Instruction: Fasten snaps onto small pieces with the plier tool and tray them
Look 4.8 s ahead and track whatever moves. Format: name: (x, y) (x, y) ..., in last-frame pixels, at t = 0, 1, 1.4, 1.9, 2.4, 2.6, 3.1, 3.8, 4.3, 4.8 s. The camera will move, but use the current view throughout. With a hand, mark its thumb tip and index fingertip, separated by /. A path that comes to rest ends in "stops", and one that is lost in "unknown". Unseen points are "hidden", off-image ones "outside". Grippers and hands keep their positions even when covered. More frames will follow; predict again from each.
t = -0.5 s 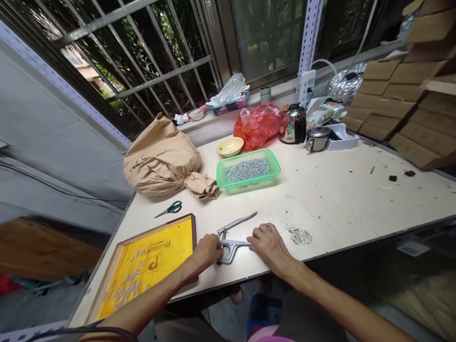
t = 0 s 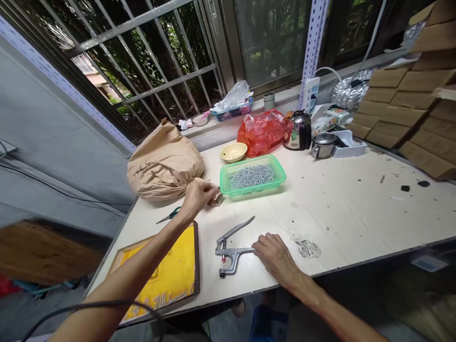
silver snap pliers: (234, 251) (234, 251) (234, 251) (234, 251) (234, 251) (234, 251) (234, 251) (243, 252) stops
small metal piece: hidden hidden hidden hidden hidden hidden (181, 278) (227, 262) (232, 265) (235, 269)
left hand: (219, 192)/(217, 195) (223, 207)/(225, 210) (224, 186)/(227, 186) (165, 247)/(168, 247) (158, 301)/(162, 299) (160, 307)/(165, 309) (180, 282)/(183, 281) (226, 264)/(227, 266) (237, 263)/(230, 271) (241, 267)/(232, 279)
right hand: (256, 248)/(256, 252) (256, 250)/(255, 252) (256, 249)/(255, 252) (260, 257)/(256, 252) (261, 261)/(258, 251) (260, 261)/(258, 251) (259, 255)/(256, 249) (267, 250)/(262, 247) (267, 250)/(262, 247) (269, 249)/(266, 251)

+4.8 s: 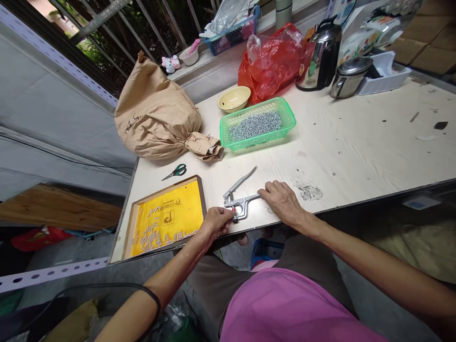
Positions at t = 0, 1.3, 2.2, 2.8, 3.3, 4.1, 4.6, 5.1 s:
silver snap pliers: (242, 200) (246, 205) (247, 201) (253, 192) (240, 201) (231, 212) (239, 206) (242, 202)
left hand: (241, 210)/(232, 219) (240, 215)/(237, 220) (248, 211)/(244, 196) (254, 198)/(251, 197) (267, 211)/(267, 199) (157, 218)/(162, 213) (162, 209)/(165, 211) (236, 207)/(233, 215)
right hand: (267, 195)/(264, 197) (249, 191)/(249, 185) (259, 207)/(254, 194) (259, 195)/(261, 193) (256, 180)/(258, 179) (221, 193)/(219, 193) (247, 198)/(243, 192) (257, 203)/(254, 204)

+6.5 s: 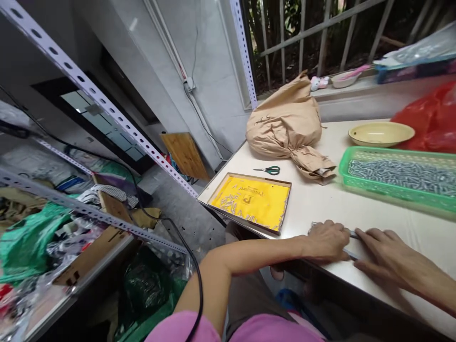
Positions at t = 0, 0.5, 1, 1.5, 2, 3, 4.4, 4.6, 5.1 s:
silver snap pliers: (348, 243) (347, 243) (327, 229) (329, 233) (327, 238) (336, 232) (348, 232) (348, 232) (342, 226)
left hand: (356, 259)/(349, 241) (351, 248)/(345, 242) (371, 272)/(377, 259) (270, 218)/(274, 216) (235, 184)/(235, 188) (335, 234)/(317, 234) (349, 246)/(359, 229) (352, 244)/(355, 233) (356, 248)/(367, 239)
right hand: (356, 258)/(355, 244) (354, 247)/(358, 248) (359, 218)/(358, 219) (308, 228)/(307, 231) (379, 189)/(380, 181) (360, 243)/(351, 241) (359, 249)/(361, 230) (362, 247)/(364, 236) (362, 241)/(367, 232)

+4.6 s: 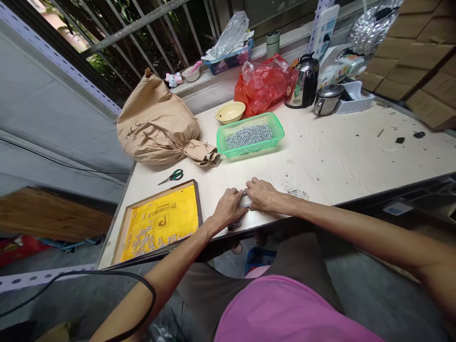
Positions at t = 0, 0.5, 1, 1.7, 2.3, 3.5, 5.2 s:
silver snap pliers: (244, 199) (239, 198) (234, 215) (234, 214) (232, 217) (237, 206) hidden
left hand: (246, 208)/(245, 198) (248, 209)/(251, 198) (263, 221)/(260, 207) (230, 220)/(228, 207) (149, 222)/(153, 224) (232, 215)/(226, 223) (244, 199)/(246, 196)
right hand: (251, 206)/(250, 197) (249, 202)/(250, 193) (230, 209)/(230, 210) (208, 149)/(208, 141) (243, 213)/(239, 205) (247, 206)/(246, 205) unknown

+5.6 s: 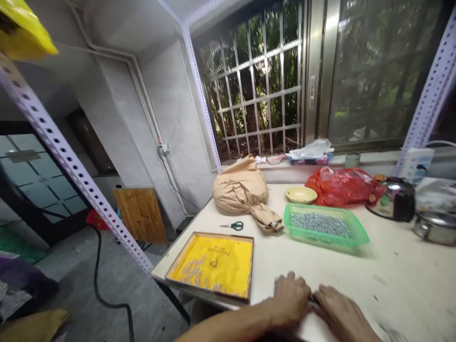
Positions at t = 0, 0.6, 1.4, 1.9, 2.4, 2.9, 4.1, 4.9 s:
silver snap pliers: (313, 301) (297, 287) (305, 298) (299, 302) (299, 302) (299, 302) (297, 296) (295, 297)
small metal piece: hidden hidden hidden hidden hidden (264, 270) (283, 299) (283, 304)
left hand: (317, 311)/(310, 299) (328, 325)/(332, 316) outside/(341, 336) (222, 256)/(226, 253) (210, 257)/(210, 262) (264, 271)/(263, 273) (287, 302)/(280, 306) (293, 309)/(278, 308)

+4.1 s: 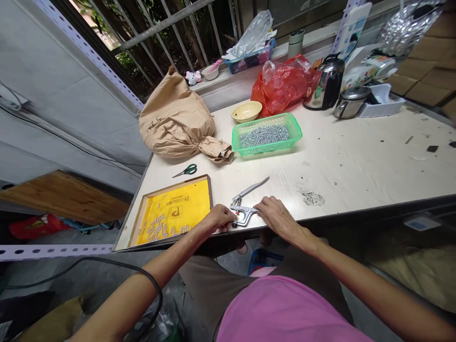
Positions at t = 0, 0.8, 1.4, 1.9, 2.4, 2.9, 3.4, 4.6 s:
silver snap pliers: (247, 210) (245, 211) (250, 207) (260, 205) (258, 202) (243, 208) (246, 215) (246, 209)
left hand: (240, 218)/(234, 224) (243, 221)/(233, 226) (249, 218)/(250, 209) (260, 215)/(259, 201) (258, 212)/(258, 198) (279, 230)/(274, 211) (267, 242)/(264, 225) (206, 212)/(206, 214)
right hand: (258, 212)/(254, 210) (256, 215)/(251, 194) (257, 213)/(250, 201) (266, 212)/(268, 204) (263, 210)/(264, 199) (252, 191)/(252, 192) (222, 209)/(221, 212) (264, 210)/(260, 209)

